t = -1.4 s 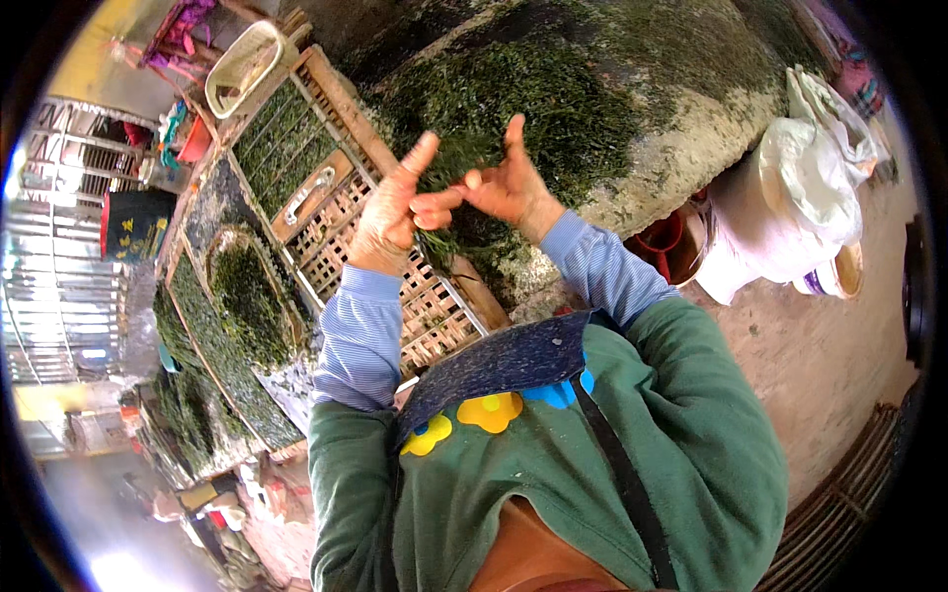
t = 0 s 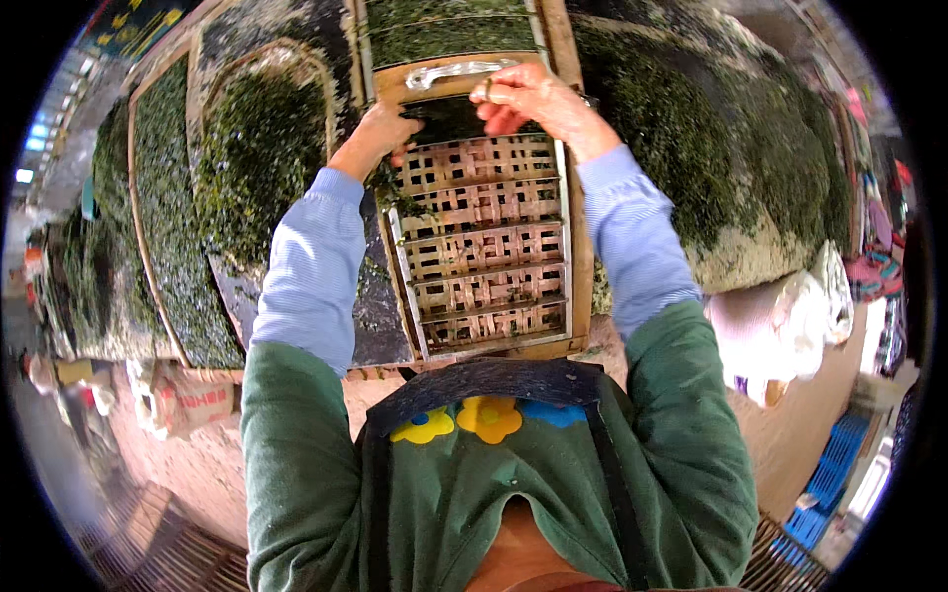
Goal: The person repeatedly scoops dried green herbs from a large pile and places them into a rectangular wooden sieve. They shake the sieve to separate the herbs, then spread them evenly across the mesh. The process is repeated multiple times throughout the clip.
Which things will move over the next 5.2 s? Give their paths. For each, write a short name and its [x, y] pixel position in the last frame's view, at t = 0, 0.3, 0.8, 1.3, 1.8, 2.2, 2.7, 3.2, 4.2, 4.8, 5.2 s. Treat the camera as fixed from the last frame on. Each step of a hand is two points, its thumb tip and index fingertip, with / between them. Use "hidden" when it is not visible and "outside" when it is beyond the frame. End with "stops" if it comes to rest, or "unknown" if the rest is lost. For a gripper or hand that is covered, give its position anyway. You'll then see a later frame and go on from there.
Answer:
bunch of green herb strands: [441, 118] [402, 124] [445, 124] [463, 122] [449, 120] [461, 120] [451, 120] [437, 124] [434, 126] [469, 118] [471, 114]
left hand: [425, 126]/[412, 117] [344, 129]/[337, 116] [426, 135]/[408, 114] [414, 149]/[400, 115] [426, 142]/[405, 117] [404, 132]/[398, 121] [510, 151]/[526, 108] [525, 140]/[525, 119] [370, 114]/[367, 97] [370, 129]/[371, 111] [403, 103]/[397, 93]
right hand: [488, 92]/[483, 98] [463, 111]/[457, 106] [478, 117]/[464, 102] [299, 196]/[292, 193] [492, 100]/[490, 90] [507, 140]/[512, 117] [561, 126]/[562, 85] [515, 96]/[512, 85] [452, 152]/[448, 130] [402, 172]/[397, 143] [400, 169]/[402, 148]

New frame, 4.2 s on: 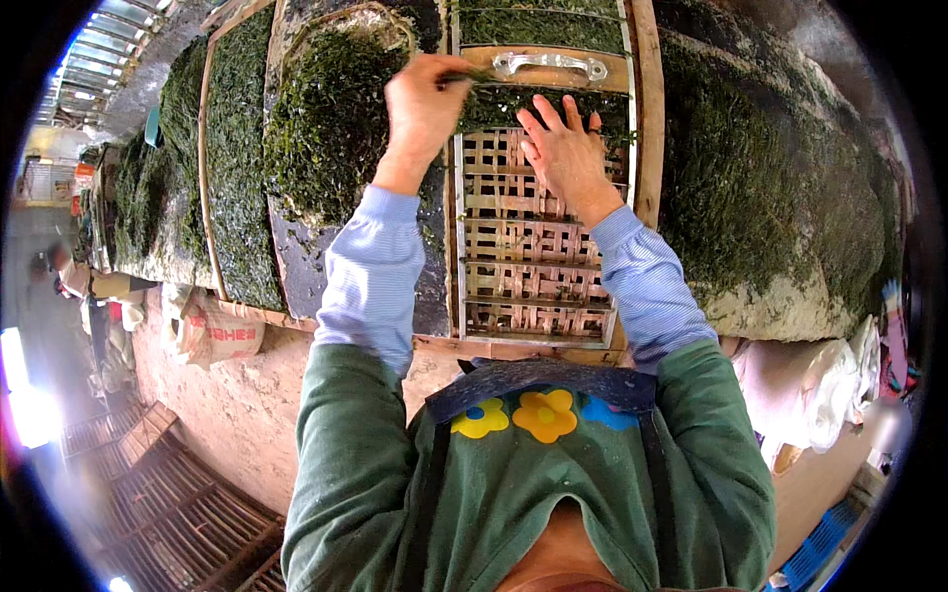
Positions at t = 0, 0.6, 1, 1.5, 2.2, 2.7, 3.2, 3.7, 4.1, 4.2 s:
bunch of green herb strands: [518, 108] [549, 109] [551, 105] [561, 107] [556, 107] [557, 105] [561, 105] [549, 107] stops
left hand: [457, 85]/[456, 68] [454, 101]/[458, 84] [490, 81]/[486, 71] [478, 108]/[474, 98] [492, 126]/[494, 111] [517, 104]/[508, 97] [526, 101]/[527, 98] [486, 144]/[500, 106] [494, 144]/[504, 105] [493, 140]/[506, 104]
right hand: [531, 139]/[531, 117] [479, 148]/[478, 120] [477, 145]/[483, 125] [498, 132]/[503, 115] [627, 142]/[611, 113] [586, 118]/[586, 115] [733, 150]/[736, 144] [702, 106]/[702, 97] [597, 89]/[589, 78] [604, 113]/[594, 99]

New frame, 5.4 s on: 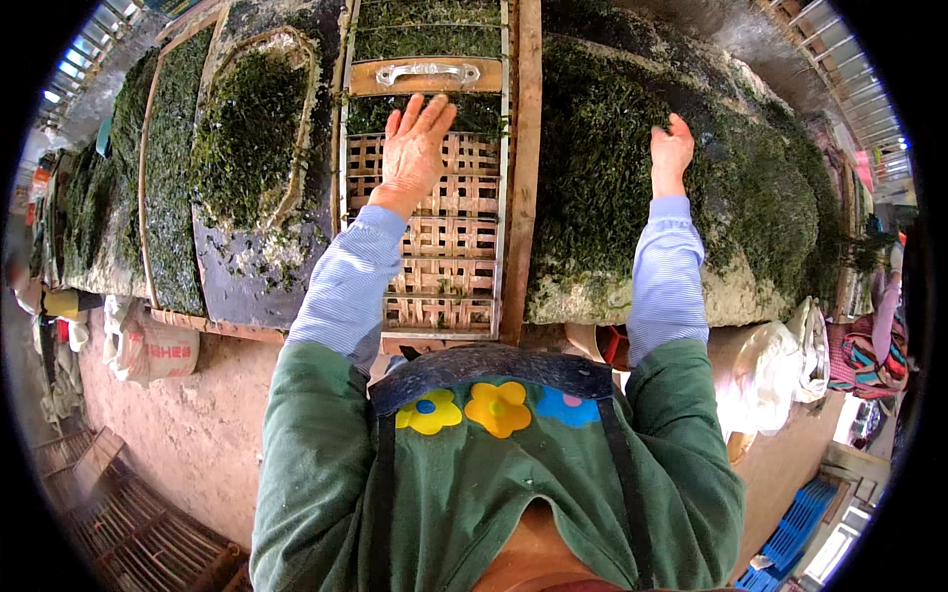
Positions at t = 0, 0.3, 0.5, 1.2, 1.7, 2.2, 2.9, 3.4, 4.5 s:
wooden press block with metal handle: [427, 75] [427, 75] [427, 75] [427, 75] [414, 78] [441, 112] [477, 117] stops
bunch of green herb strands: hidden hidden hidden hidden hidden hidden hidden [679, 163] [627, 182]
left hand: [429, 141]/[455, 104] [434, 153]/[440, 113] [419, 142]/[434, 111] [423, 133]/[426, 102] [400, 144]/[378, 112] [381, 102]/[376, 76] [398, 111]/[397, 77] [511, 81]/[502, 57] [676, 168]/[667, 166]
right hand: [662, 122]/[664, 111] [484, 130]/[483, 110] [477, 139]/[484, 117] [476, 131]/[491, 121] [415, 88]/[427, 76] [406, 121]/[408, 103] [630, 192]/[646, 177] [673, 168]/[682, 150] [628, 214]/[631, 206]

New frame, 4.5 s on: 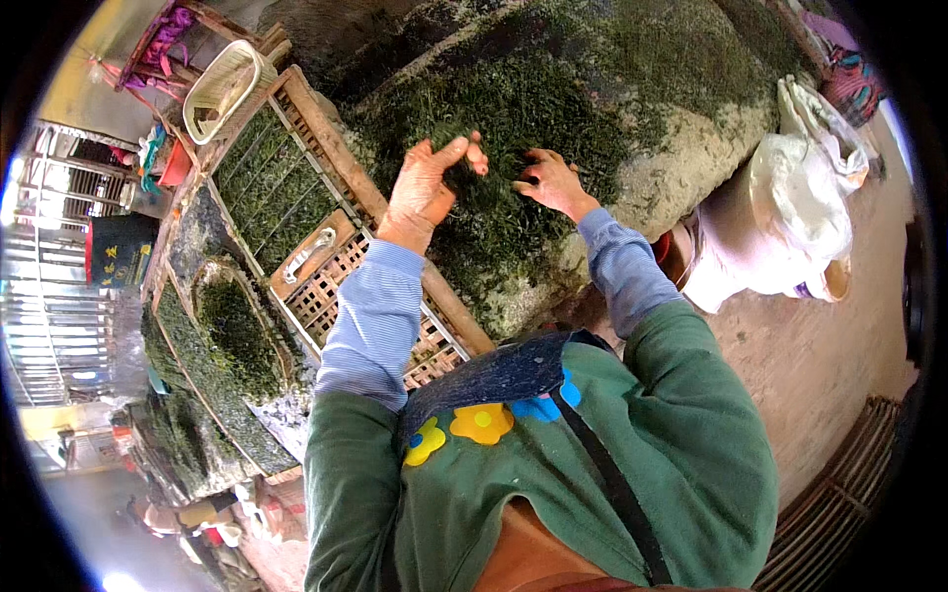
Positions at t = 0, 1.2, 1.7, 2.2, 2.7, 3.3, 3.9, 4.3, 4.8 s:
bunch of green herb strands: [477, 170] [399, 107] [369, 85] [293, 53] [389, 180] [413, 260] [351, 264] [331, 284] [326, 294]
left hand: [466, 137]/[471, 137] [330, 46]/[375, 51] outside unknown
right hand: [522, 183]/[524, 171] [447, 159]/[425, 146] [502, 207]/[484, 193] [377, 147]/[383, 97] [408, 128]/[398, 129] [432, 216]/[412, 239] [410, 167]/[409, 174] [341, 253]/[342, 256] [349, 273]/[343, 264]

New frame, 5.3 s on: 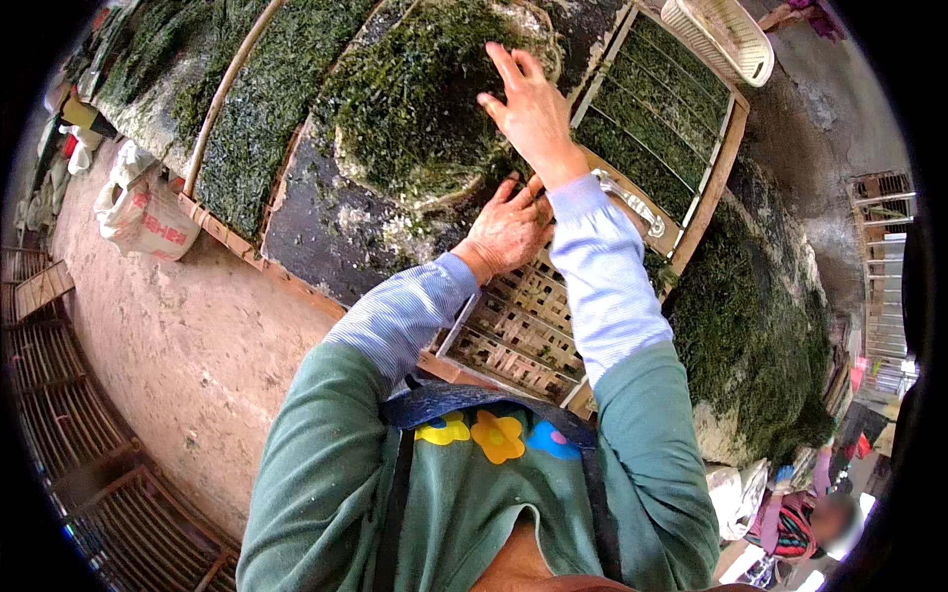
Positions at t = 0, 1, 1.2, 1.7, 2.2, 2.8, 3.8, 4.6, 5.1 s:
bunch of green herb strands: [551, 207] [588, 223] [588, 222] [571, 216] [569, 209] [578, 221] [568, 211] [591, 228] [593, 228]
left hand: [543, 234]/[551, 208] [540, 213]/[538, 192] [542, 188]/[538, 178] [601, 271]/[619, 242] [615, 279]/[636, 258] [614, 287]/[631, 264] [540, 103]/[547, 92] [514, 175]/[529, 159] [540, 190]/[542, 173]
right hand: [486, 96]/[492, 56] [625, 260]/[639, 241] [615, 273]/[628, 250] [649, 296]/[679, 270] [655, 251]/[654, 253] [656, 222]/[658, 195] [594, 239]/[595, 224] [528, 234]/[533, 201] [532, 231]/[532, 208]

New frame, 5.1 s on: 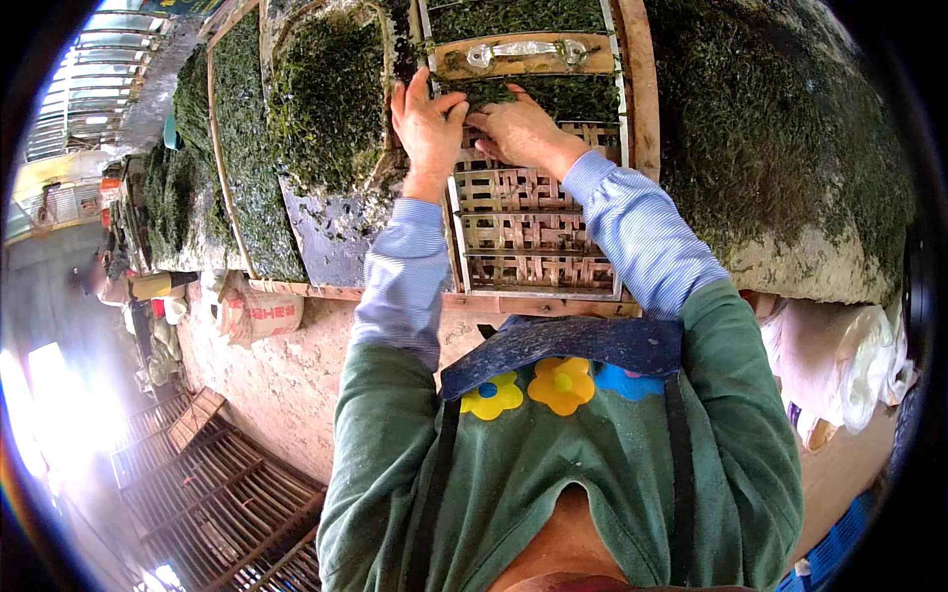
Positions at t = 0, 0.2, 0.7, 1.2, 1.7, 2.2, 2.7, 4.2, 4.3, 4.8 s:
bunch of green herb strands: [541, 98] [561, 99] [526, 98] [539, 92] [537, 96] [533, 94] [509, 99] [557, 100] [550, 98] [518, 100]
left hand: [460, 101]/[451, 88] [460, 110]/[458, 103] [484, 129]/[476, 100] [513, 133]/[510, 95] [488, 126]/[498, 95] [492, 102]/[484, 94] [416, 116]/[416, 81] [537, 105]/[533, 98] [535, 102]/[532, 97] [447, 80]/[442, 76]
right hand: [482, 139]/[472, 119] [486, 103]/[475, 93] [507, 121]/[507, 106] [552, 124]/[555, 115] [562, 70]/[563, 67] [584, 123]/[576, 104] [521, 97]/[522, 89] [583, 119]/[599, 114] [588, 99]/[604, 107] [518, 64]/[517, 44]

